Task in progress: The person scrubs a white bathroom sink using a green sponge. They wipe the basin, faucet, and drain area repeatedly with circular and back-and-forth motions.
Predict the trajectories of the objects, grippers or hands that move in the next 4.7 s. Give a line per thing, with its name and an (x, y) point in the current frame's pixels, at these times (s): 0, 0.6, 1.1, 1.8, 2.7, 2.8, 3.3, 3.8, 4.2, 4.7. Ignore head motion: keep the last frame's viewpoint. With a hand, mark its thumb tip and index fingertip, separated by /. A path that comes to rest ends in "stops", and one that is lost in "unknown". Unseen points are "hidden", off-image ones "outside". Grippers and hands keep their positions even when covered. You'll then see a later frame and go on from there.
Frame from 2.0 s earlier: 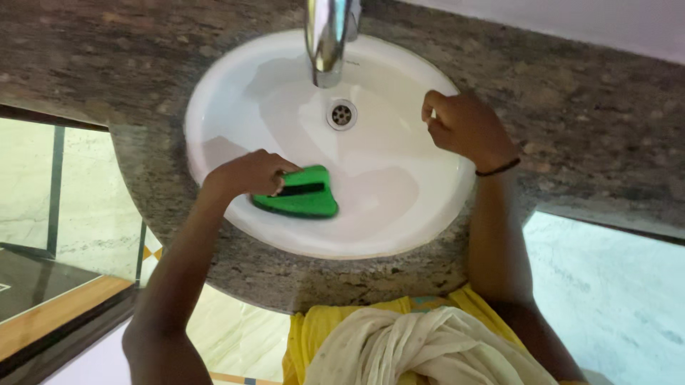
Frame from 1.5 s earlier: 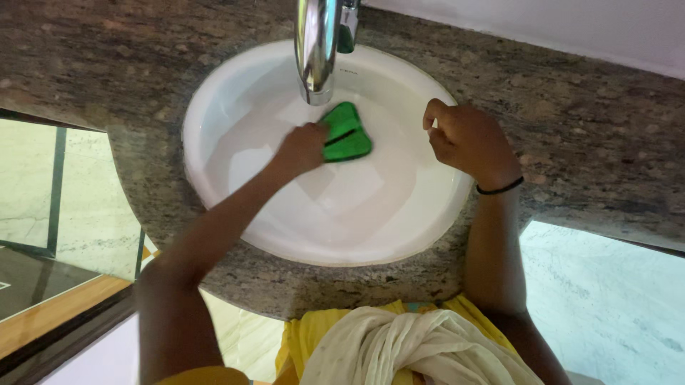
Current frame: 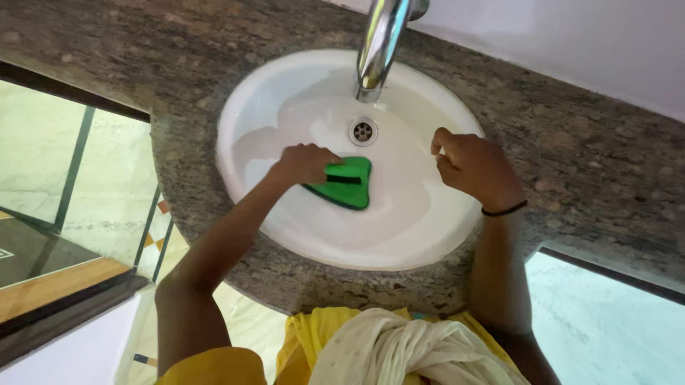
green scrub sponge with handle: (342, 182) (356, 187) (220, 144) (438, 154) (430, 146) (448, 190) (335, 132) (427, 236) (323, 213) (317, 66)
left hand: (321, 177)/(340, 164) (282, 161)/(312, 166) (196, 115)/(220, 98) (228, 122)/(258, 112) (230, 125)/(264, 113) (229, 126)/(264, 111) (236, 127)/(271, 112) (245, 130)/(285, 117) (240, 123)/(275, 112) (232, 130)/(265, 117)
right hand: (445, 159)/(441, 152) (351, 196)/(345, 185) (236, 152)/(234, 141) (419, 173)/(422, 158) (402, 172)/(405, 168) (421, 203)/(429, 195) (339, 130)/(338, 110) (439, 239)/(410, 232) (340, 227)/(325, 213) (324, 93)/(323, 77)

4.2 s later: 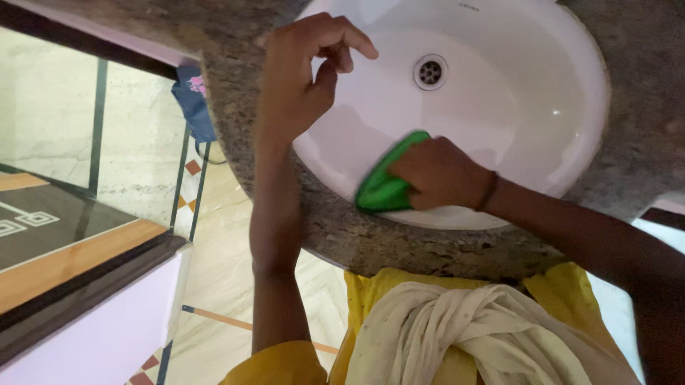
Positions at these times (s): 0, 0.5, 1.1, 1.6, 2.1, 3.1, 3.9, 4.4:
green scrub sponge with handle: (396, 176) outside (431, 219) (345, 57) (394, 198) (539, 72) (530, 163) (445, 195)
left hand: (319, 70)/(365, 54) (310, 79)/(354, 61) (314, 74)/(356, 59) (302, 84)/(348, 64) (321, 91)/(372, 77) (328, 85)/(375, 61) (339, 91)/(389, 74) (428, 166)/(457, 126)
right hand: (414, 193)/(397, 176) (402, 31)/(403, 9) (444, 215)/(416, 198) (354, 80)/(349, 64) (406, 170)/(389, 166) (488, 104)/(499, 94) (492, 169)/(509, 171) (443, 171)/(446, 163)

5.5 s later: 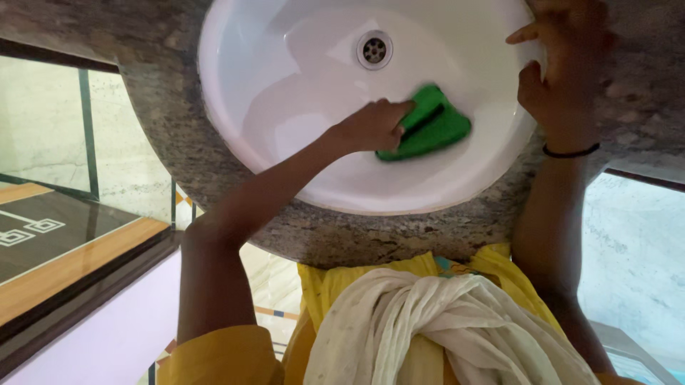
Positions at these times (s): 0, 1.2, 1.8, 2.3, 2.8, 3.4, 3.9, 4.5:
green scrub sponge with handle: (426, 125) (308, 70) (305, 110) (408, 170) (376, 54) (309, 62) (404, 183) (256, 117)
left hand: (392, 136)/(406, 113) (286, 75)/(292, 53) (286, 111)/(303, 90) (378, 154)/(408, 142) (362, 78)/(362, 49) (289, 75)/(290, 46) (394, 160)/(406, 154) (245, 121)/(254, 99)
right hand: (538, 77)/(521, 54) (584, 49)/(565, 50) (578, 57)/(560, 51) (569, 64)/(552, 51) (554, 60)/(539, 49) (551, 60)/(535, 55) (555, 49)/(534, 54) (505, 57)/(489, 71)

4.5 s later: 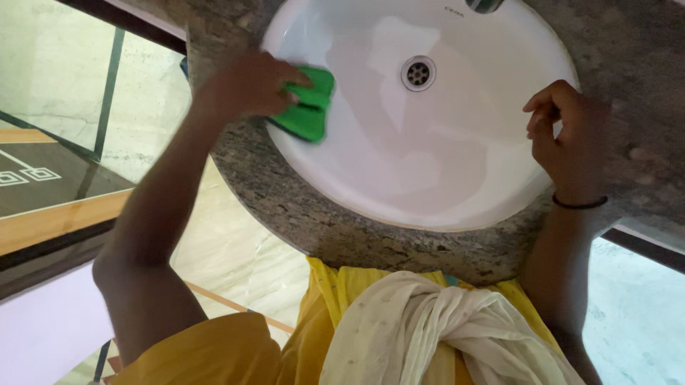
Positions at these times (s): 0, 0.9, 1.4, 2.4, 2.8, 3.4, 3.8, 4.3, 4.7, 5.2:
green scrub sponge with handle: (303, 104) (328, 134) (438, 167) (405, 187) (365, 69) (424, 150) (377, 143) (383, 2) (526, 110) (327, 46)
left hand: (293, 105)/(305, 87) (332, 128)/(335, 111) (426, 165)/(444, 157) (388, 182)/(400, 174) (351, 78)/(362, 52) (397, 146)/(407, 126) (384, 209)/(409, 204) (388, 202)/(397, 196) (388, 202)/(390, 198) (392, 208)/(392, 200)
right hand: (546, 111)/(529, 119) (538, 121)/(526, 120) (533, 132)/(522, 122) (524, 148)/(517, 140) (518, 145)/(509, 135) (442, 144)/(437, 129) (379, 132)/(377, 121) (389, 40)/(386, 27) (493, 132)/(496, 123) (336, 66)/(345, 67)

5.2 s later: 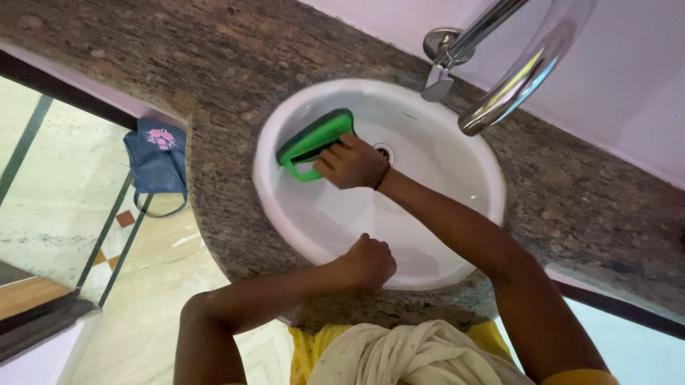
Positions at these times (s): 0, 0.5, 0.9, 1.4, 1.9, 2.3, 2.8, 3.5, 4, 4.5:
green scrub sponge with handle: (317, 142) (495, 172) (480, 159) (326, 158) (472, 281) (312, 211) (404, 123) (379, 282) (344, 102) (412, 233)
left hand: (374, 279)/(373, 271) (370, 281)/(376, 273) (362, 274)/(389, 269) (375, 269)/(420, 277) (317, 191)/(353, 190) (275, 164)/(291, 147) (287, 164)/(310, 159) (291, 166)/(313, 156) (275, 174)/(303, 164) (281, 184)/(311, 177)
right hand: (324, 158)/(332, 159) (491, 175)/(500, 155) (474, 161)/(485, 154) (330, 157)/(324, 141) (473, 284)/(452, 266) (315, 222)/(308, 200) (397, 142)/(405, 133) (377, 271)/(373, 259) (335, 126)/(342, 105) (404, 219)/(406, 218)

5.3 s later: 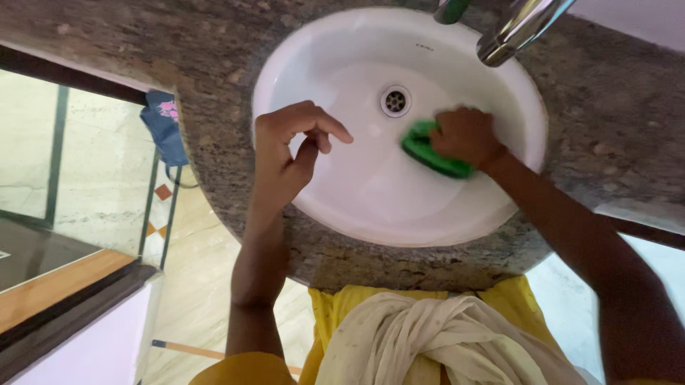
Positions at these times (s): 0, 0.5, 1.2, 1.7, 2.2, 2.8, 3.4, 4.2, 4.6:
green scrub sponge with handle: (439, 150) (378, 213) (347, 150) (352, 72) (482, 184) (344, 185) (345, 191) (477, 203) (306, 167)
left hand: (303, 150)/(341, 137) (317, 145)/(353, 132) (317, 150)/(349, 134) (314, 153)/(335, 142) (314, 150)/(343, 138) (314, 149)/(346, 138) (317, 150)/(346, 140) (314, 149)/(344, 136) (305, 144)/(332, 131)
right hand: (439, 134)/(449, 134) (385, 204)/(370, 189) (353, 143)/(345, 130) (354, 101)/(353, 86) (458, 183)/(468, 172) (351, 180)/(339, 164) (342, 179)/(333, 161) (448, 203)/(455, 193) (307, 158)/(303, 138)

